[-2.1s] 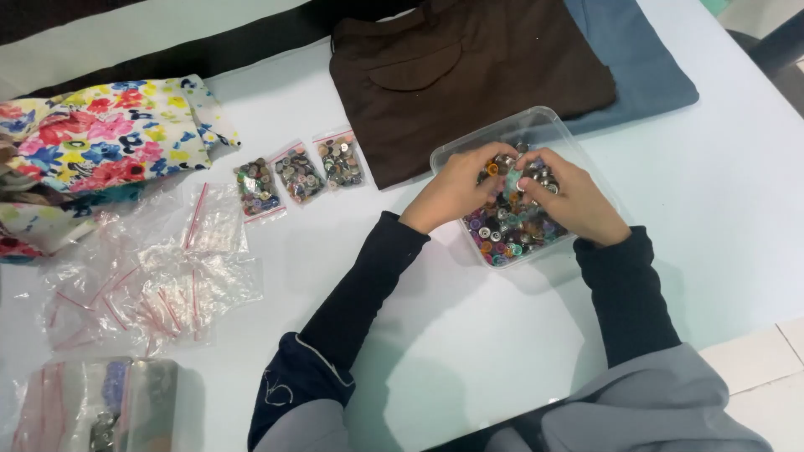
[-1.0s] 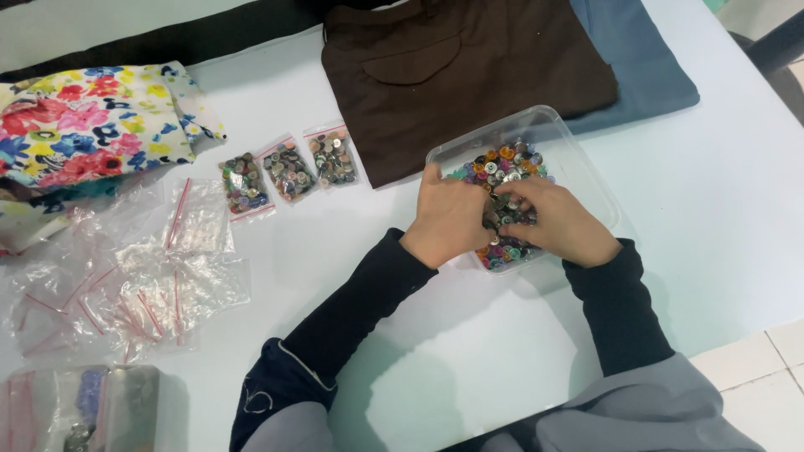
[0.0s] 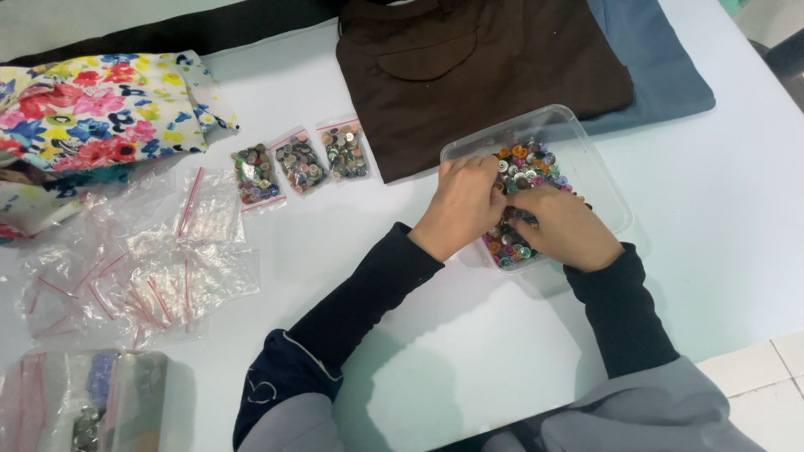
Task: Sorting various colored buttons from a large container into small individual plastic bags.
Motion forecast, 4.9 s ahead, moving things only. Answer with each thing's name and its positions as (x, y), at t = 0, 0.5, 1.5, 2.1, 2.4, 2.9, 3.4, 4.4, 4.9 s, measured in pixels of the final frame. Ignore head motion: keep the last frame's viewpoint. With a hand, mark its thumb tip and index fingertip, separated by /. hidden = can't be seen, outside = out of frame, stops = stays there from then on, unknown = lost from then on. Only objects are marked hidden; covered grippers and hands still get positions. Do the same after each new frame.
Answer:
left hand: (491, 192)/(492, 188) (507, 191)/(512, 177) (487, 210)/(482, 210) (490, 224)/(485, 213) (481, 213)/(480, 210) (479, 209)/(483, 208) (481, 219)/(483, 219) (499, 204)/(508, 191) (494, 203)/(504, 200)
right hand: (515, 225)/(510, 210) (518, 203)/(511, 191) (513, 226)/(504, 207) (524, 206)/(520, 183) (506, 254)/(504, 201) (525, 215)/(517, 210) (518, 221)/(505, 202) (530, 205)/(523, 187) (526, 233)/(523, 211)

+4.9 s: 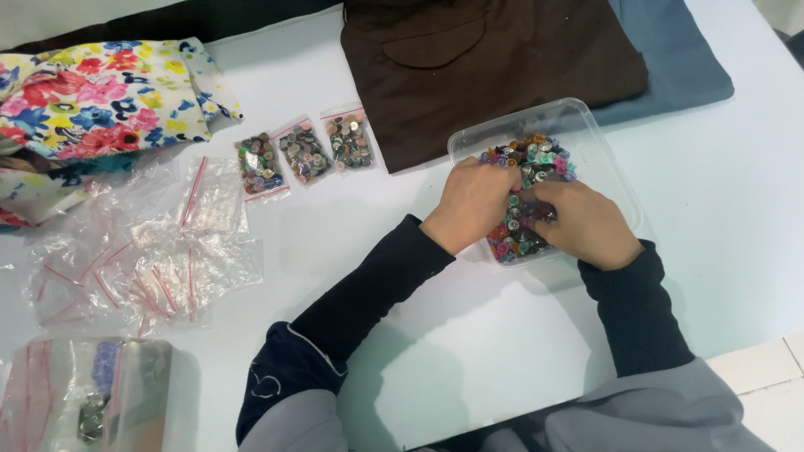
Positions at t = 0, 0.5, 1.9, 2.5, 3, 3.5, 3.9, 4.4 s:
left hand: (501, 194)/(512, 191) (499, 216)/(508, 202) (524, 179)/(530, 170) (512, 248)/(515, 176) (496, 185)/(494, 193) (493, 187)/(508, 170) (494, 180)/(497, 181) (514, 177)/(509, 177)
right hand: (534, 225)/(532, 202) (533, 229)/(530, 211) (565, 167)/(559, 145) (534, 241)/(528, 182) (546, 199)/(541, 183) (535, 214)/(527, 196) (539, 207)/(533, 193) (566, 160)/(551, 149)

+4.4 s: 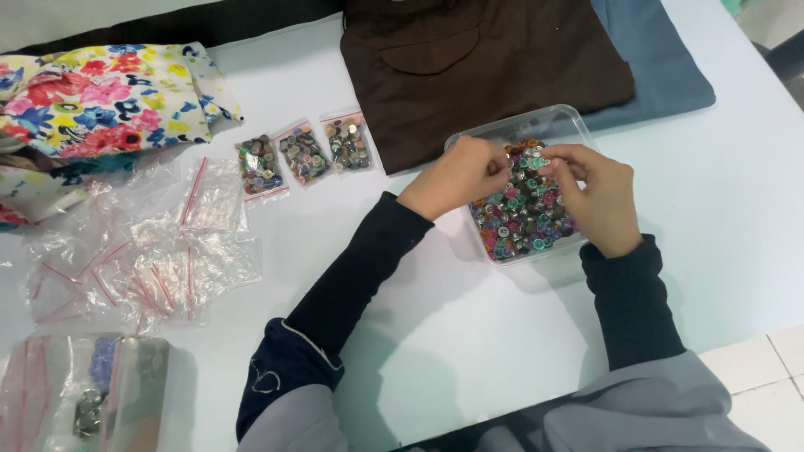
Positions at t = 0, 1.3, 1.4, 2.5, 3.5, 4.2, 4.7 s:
orange button: hidden (534, 168) (519, 188) (390, 224) (384, 230) stops
left hand: (508, 178)/(503, 178) (512, 164)/(504, 155) (489, 165)/(488, 140) (383, 238)/(377, 226) (423, 214)/(422, 195) (492, 166)/(497, 167) (503, 176)/(505, 172)
right hand: (558, 162)/(543, 152) (543, 171)/(541, 154) (526, 190)/(528, 172) (408, 229)/(395, 224) (414, 272)/(400, 270) (523, 187)/(515, 144) (536, 193)/(527, 178)

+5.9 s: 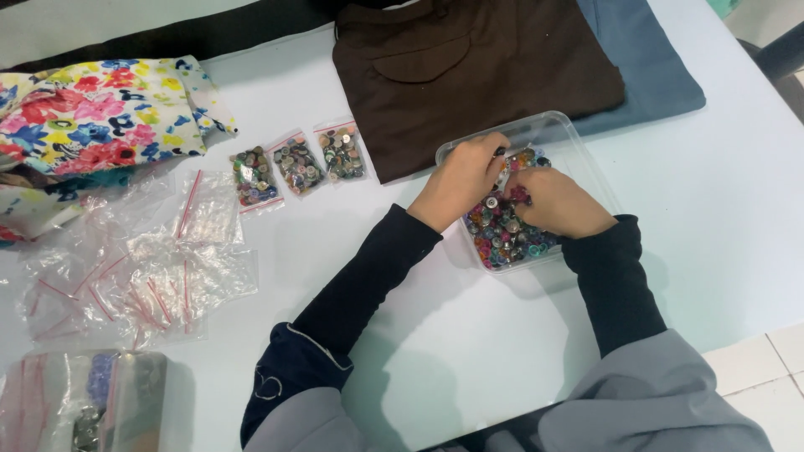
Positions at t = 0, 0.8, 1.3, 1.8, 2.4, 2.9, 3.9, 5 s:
orange button: hidden hidden hidden hidden (520, 167) (467, 212) (347, 252) (344, 254)
left hand: (500, 160)/(505, 148) (484, 178)/(486, 178) (509, 166)/(517, 151) (508, 169)/(517, 156) (488, 177)/(488, 183) (423, 187)/(429, 173) (322, 266)/(317, 260) (319, 258)/(313, 246)
right hand: (512, 204)/(511, 189) (539, 165)/(522, 151) (536, 163)/(525, 142) (528, 192)/(522, 178) (525, 174)/(520, 161) (467, 219)/(464, 196) (338, 260)/(348, 244) (366, 254)/(369, 232)

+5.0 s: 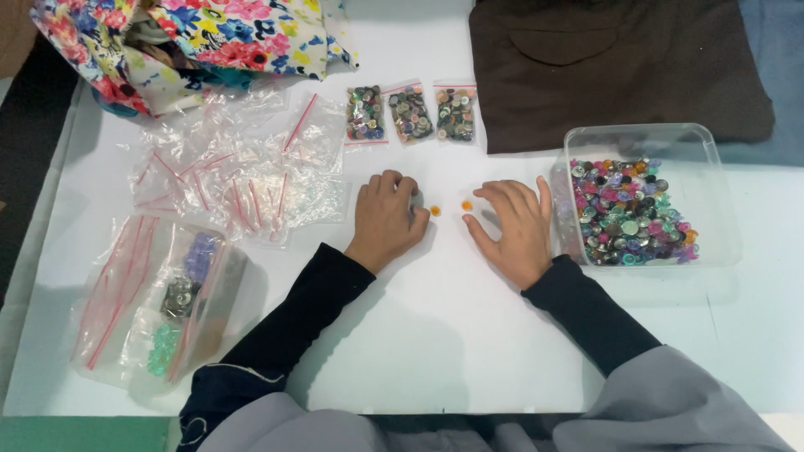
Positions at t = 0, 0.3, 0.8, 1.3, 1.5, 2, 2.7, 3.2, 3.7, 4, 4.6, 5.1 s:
orange button: hidden hidden hidden hidden hidden hidden hidden hidden (492, 211) (476, 234) (476, 219) (476, 207)
orange button: hidden hidden hidden hidden hidden hidden hidden (682, 164) (560, 208) (501, 229) hidden hidden
left hand: (416, 207)/(411, 195) (475, 173)/(472, 156) (579, 212)/(578, 208) (580, 200)/(575, 203) (586, 190)/(591, 193) (569, 213)/(578, 205) (576, 212)/(587, 208) (630, 190)/(644, 184) (486, 216)/(500, 203) (472, 238)/(473, 228) (477, 219)/(470, 212) (481, 218)/(484, 200)
right hand: (466, 215)/(477, 195) (525, 242)/(538, 227) (591, 223)/(595, 183) (601, 217)/(603, 199) (617, 206)/(610, 195) (639, 187)/(630, 173) (635, 188)/(629, 180) (682, 170)/(679, 151) (509, 295)/(501, 284) (501, 235)/(498, 226) (505, 216)/(492, 193) (509, 217)/(493, 196)

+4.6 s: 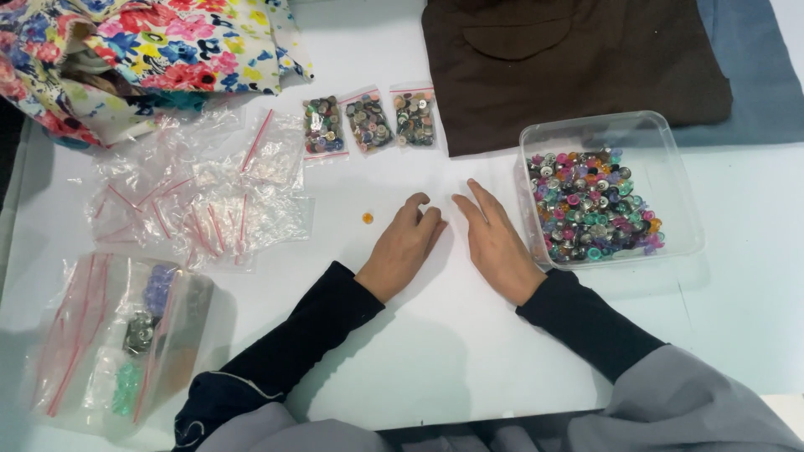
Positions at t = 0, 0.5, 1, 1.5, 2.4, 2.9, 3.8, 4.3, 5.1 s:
orange button: hidden hidden hidden hidden hidden hidden (586, 164) (382, 219) (370, 220)
left hand: (441, 225)/(434, 218) (446, 223)/(447, 205) (443, 223)/(447, 199) (481, 205)/(498, 169) (539, 201)/(537, 206) (545, 184)/(547, 184) (570, 185)/(578, 175) (376, 228)/(379, 217) (372, 228)/(375, 215)
right hand: (469, 220)/(454, 198) (473, 220)/(455, 200) (475, 221)/(462, 195) (494, 269)/(468, 262) (571, 214)/(565, 197) (594, 193)/(582, 183) (622, 177)/(617, 167) (430, 294)/(426, 292) (403, 228)/(402, 217)

